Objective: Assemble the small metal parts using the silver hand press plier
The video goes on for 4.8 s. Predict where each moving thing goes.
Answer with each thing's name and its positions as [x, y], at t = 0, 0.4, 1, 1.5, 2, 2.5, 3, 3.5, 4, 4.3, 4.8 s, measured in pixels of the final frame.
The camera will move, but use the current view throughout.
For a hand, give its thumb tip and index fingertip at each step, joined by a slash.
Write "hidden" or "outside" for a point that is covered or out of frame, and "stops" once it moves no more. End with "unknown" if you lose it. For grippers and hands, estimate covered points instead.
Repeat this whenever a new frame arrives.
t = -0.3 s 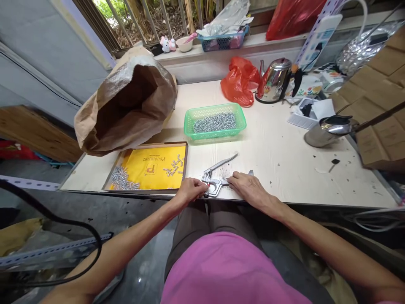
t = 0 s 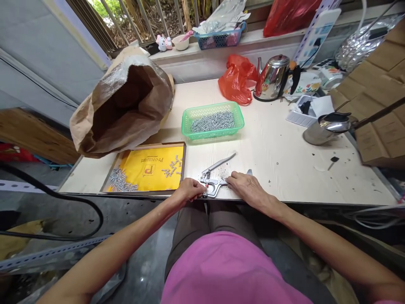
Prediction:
silver hand press plier: [215, 178] [215, 178] [217, 179] [226, 177] [219, 177] [216, 179] [215, 185] [215, 185] [215, 185] [211, 184] [216, 180]
small metal part: [206, 186] [206, 186] [208, 185] hidden hidden hidden hidden [196, 124] hidden hidden hidden
small metal part: hidden hidden hidden hidden hidden hidden hidden hidden hidden [142, 176] [205, 186]
left hand: [210, 189]/[202, 195] [211, 190]/[204, 195] [210, 186]/[206, 189] [226, 184]/[229, 172] [229, 181]/[225, 179] [227, 192]/[234, 188] [239, 216]/[239, 199] [166, 183]/[169, 183] [120, 177]/[121, 178] [146, 178]/[147, 179] [206, 188]/[204, 192]
right hand: [230, 184]/[230, 185] [230, 189]/[223, 160] [230, 186]/[227, 169] [231, 187]/[232, 174] [225, 181]/[231, 179] [232, 171]/[234, 170] [204, 192]/[208, 195] [195, 129]/[196, 124] [228, 175]/[223, 171] [225, 189]/[221, 185] [230, 186]/[230, 188]

